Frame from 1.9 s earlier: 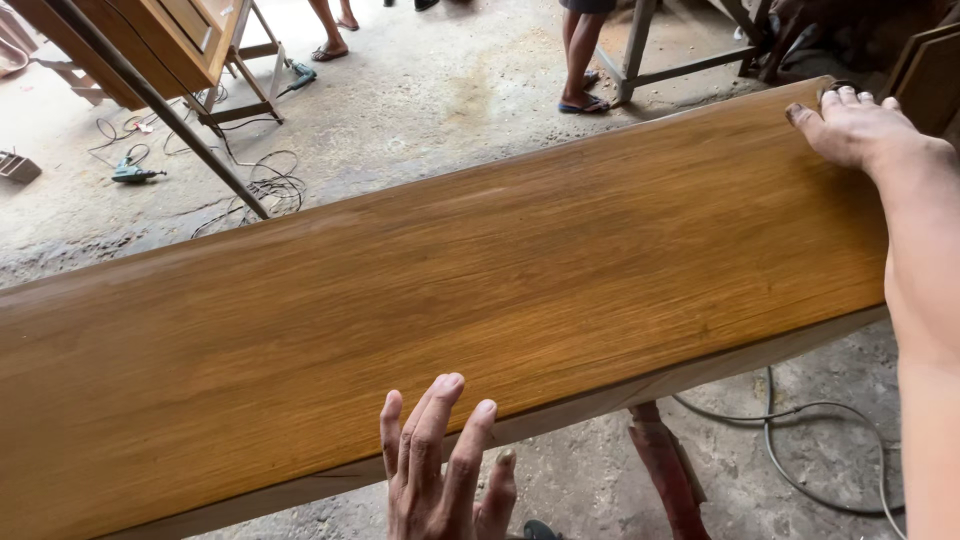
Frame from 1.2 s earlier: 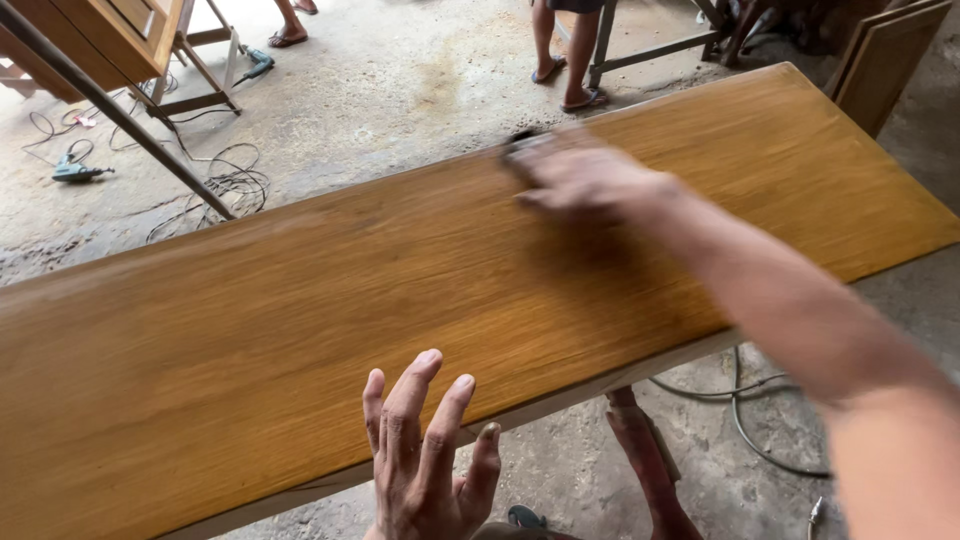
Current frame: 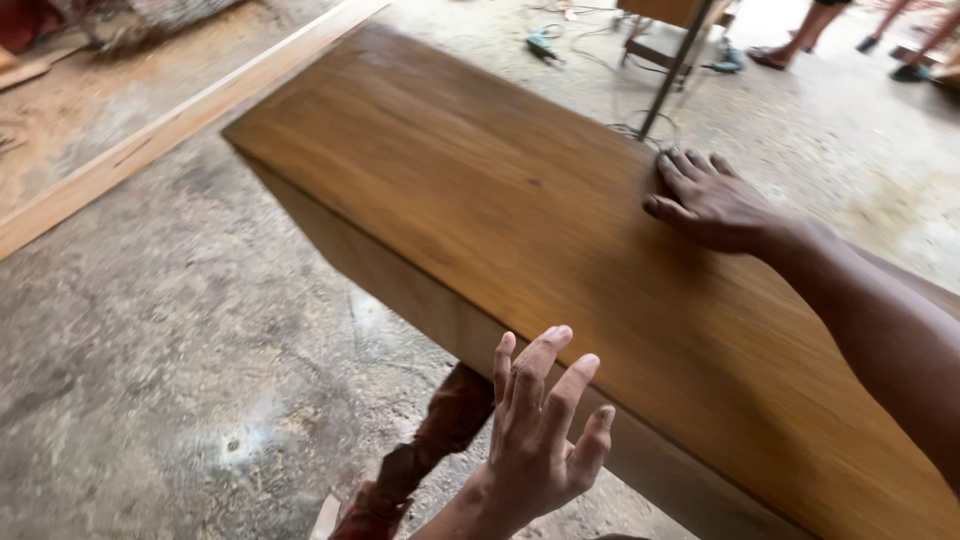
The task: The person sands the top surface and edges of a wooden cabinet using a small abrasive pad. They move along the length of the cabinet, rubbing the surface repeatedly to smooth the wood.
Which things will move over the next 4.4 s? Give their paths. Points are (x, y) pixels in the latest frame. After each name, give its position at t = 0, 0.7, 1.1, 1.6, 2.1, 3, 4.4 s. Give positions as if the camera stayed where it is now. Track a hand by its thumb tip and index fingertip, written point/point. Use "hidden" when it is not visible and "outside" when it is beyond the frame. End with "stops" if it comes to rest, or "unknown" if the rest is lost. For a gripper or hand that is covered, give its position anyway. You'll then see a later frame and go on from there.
small dark abrasive pad: (667, 158) (618, 143) (589, 134) outside outside outside (378, 70)
left hand: (604, 411)/(588, 362) (401, 332)/(366, 298) (529, 323)/(511, 278) (883, 516)/(904, 462) outside outside (430, 395)/(390, 355)
right hand: (653, 203)/(668, 151) (332, 53)/(349, 29) (565, 189)/(589, 140) outside outside outside (385, 112)/(395, 90)

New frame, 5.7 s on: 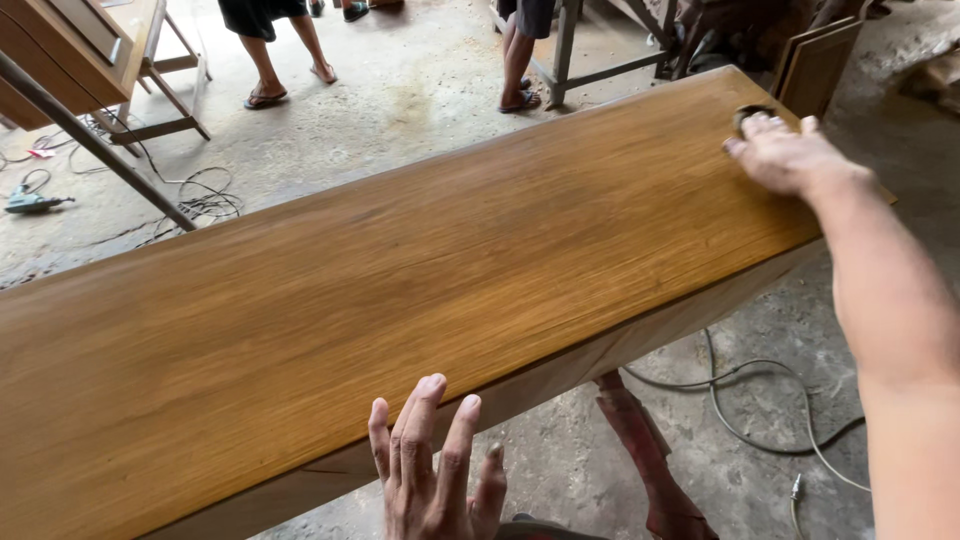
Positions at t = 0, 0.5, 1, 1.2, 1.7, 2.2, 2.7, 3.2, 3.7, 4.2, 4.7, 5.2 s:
small dark abrasive pad: (753, 118) (702, 163) (147, 358) outside outside outside (412, 298) (771, 157) (786, 185) (243, 423) outside outside
left hand: (492, 446)/(470, 402) (426, 493)/(387, 453) outside outside outside outside outside (474, 481)/(447, 443) (473, 513)/(445, 469) outside outside outside
right hand: (734, 140)/(748, 114) (672, 215)/(677, 179) (187, 450)/(168, 366) outside outside outside (432, 362)/(426, 300) (761, 179)/(765, 162) (730, 241)/(729, 211) (275, 538)/(261, 429) outside outside

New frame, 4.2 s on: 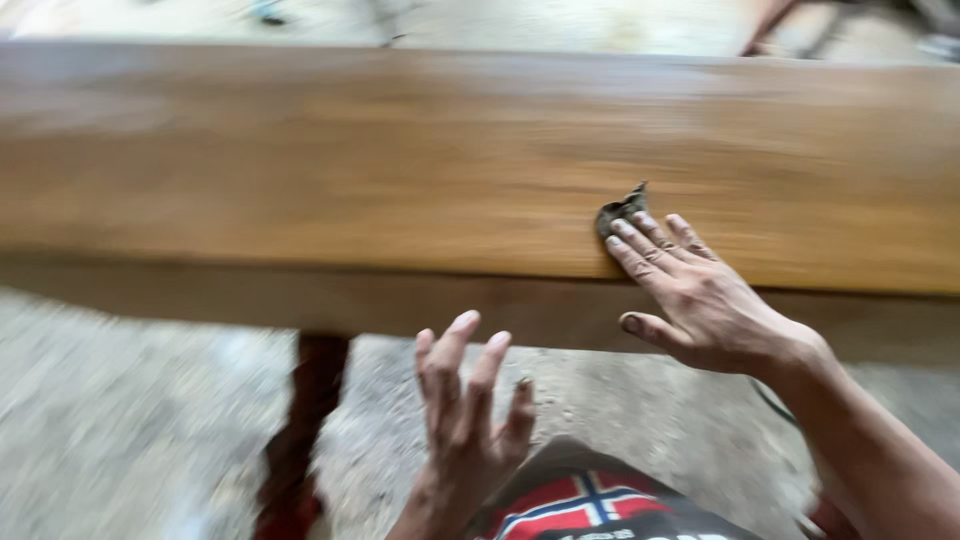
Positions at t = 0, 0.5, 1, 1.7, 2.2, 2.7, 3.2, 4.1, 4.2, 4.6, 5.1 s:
small dark abrasive pad: (621, 216) (9, 195) outside (584, 250) outside outside outside (675, 252) (608, 260) outside outside
left hand: (524, 381)/(501, 340) (166, 470)/(84, 460) (148, 471)/(65, 467) (472, 408)/(454, 363) (864, 452)/(891, 399) (932, 459)/outside (868, 448)/(896, 397) (662, 439)/(666, 389) (664, 450)/(666, 399) outside/(757, 520) outside
right hand: (621, 320)/(616, 231) (19, 277)/(14, 213) outside (579, 337)/(589, 263) outside outside outside (677, 258)/(656, 270) (612, 282)/(590, 282) outside outside

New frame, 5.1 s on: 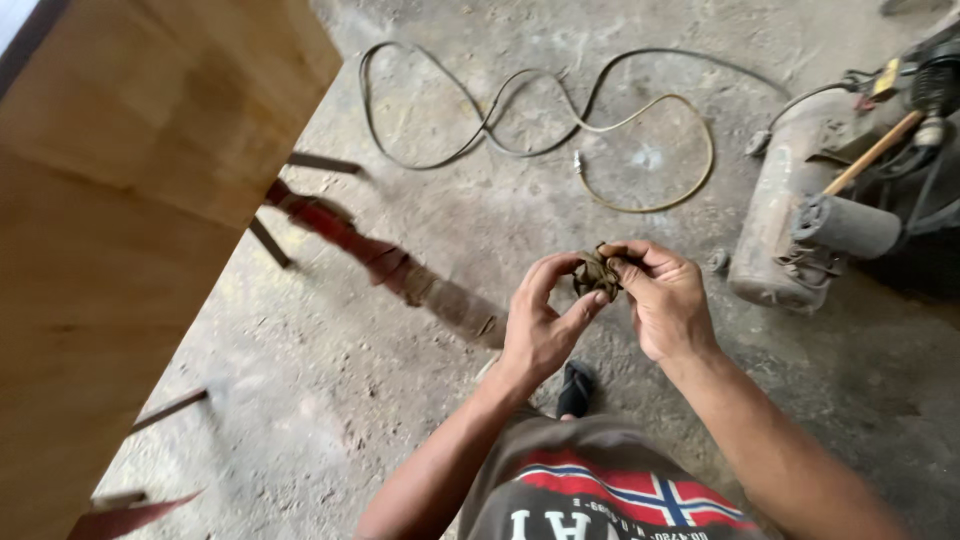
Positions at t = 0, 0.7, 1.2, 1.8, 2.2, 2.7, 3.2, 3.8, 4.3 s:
small dark abrasive pad: (595, 274) (602, 69) outside outside outside outside outside outside outside
left hand: (601, 297)/(579, 260) (581, 84)/(575, 83) outside outside outside outside outside outside outside
right hand: (619, 265)/(610, 254) (628, 49)/(615, 49) outside outside outside outside outside outside outside

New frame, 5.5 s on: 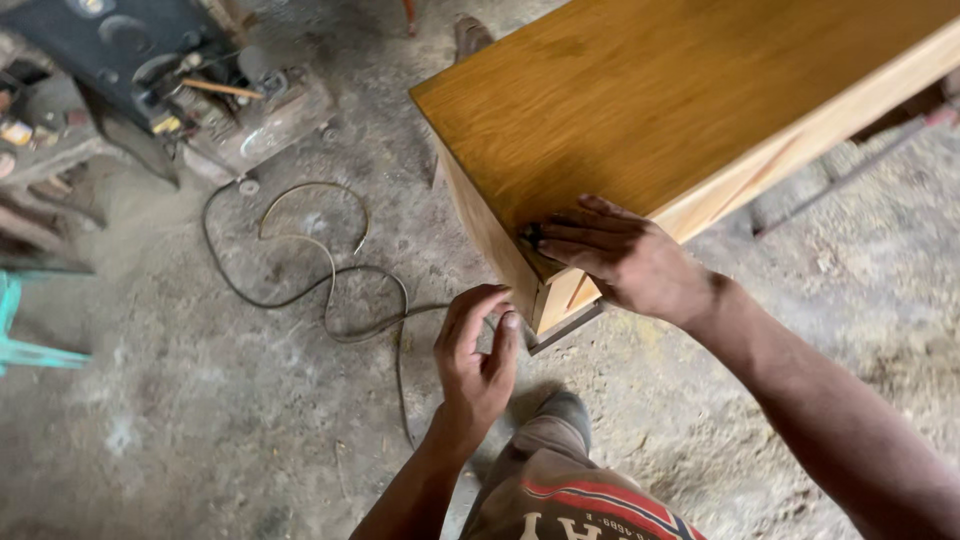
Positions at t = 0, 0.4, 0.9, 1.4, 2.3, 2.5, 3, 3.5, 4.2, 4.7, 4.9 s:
small dark abrasive pad: (533, 235) (635, 194) (652, 171) outside outside outside outside outside outside (619, 150) (518, 195)
left hand: (509, 313)/(505, 291) (504, 317)/(497, 298) (549, 331)/(533, 309) (806, 197)/(795, 178) outside outside outside outside outside (929, 247)/(903, 244) (858, 293)/(833, 292)
right hand: (582, 253)/(541, 241) (684, 191)/(645, 208) (691, 205)/(675, 179) outside outside outside outside outside (951, 57)/(872, 22) (666, 192)/(600, 172) (563, 232)/(505, 214)

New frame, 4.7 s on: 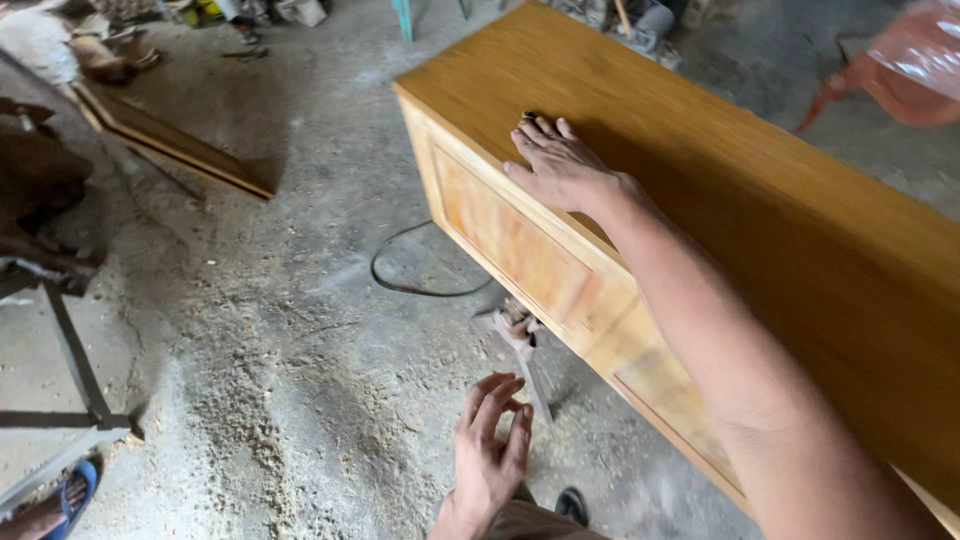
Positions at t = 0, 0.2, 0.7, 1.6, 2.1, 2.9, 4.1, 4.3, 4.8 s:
small dark abrasive pad: (530, 120) (481, 79) (472, 56) (463, 52) (792, 231) (542, 61) (647, 76) (796, 176) outside
left hand: (522, 410)/(519, 383) (471, 363)/(468, 342) (420, 261)/(420, 243) (429, 228)/(431, 209) (452, 188)/(458, 168) (445, 208)/(447, 189) (473, 223)/(478, 205) (528, 241)/(533, 222) outside
right hand: (509, 168)/(519, 129) (465, 120)/(475, 90) (447, 90)/(477, 55) (462, 86)/(467, 60) (765, 278)/(788, 233) (524, 92)/(541, 68) (626, 99)/(651, 79) (777, 204)/(806, 182) outside

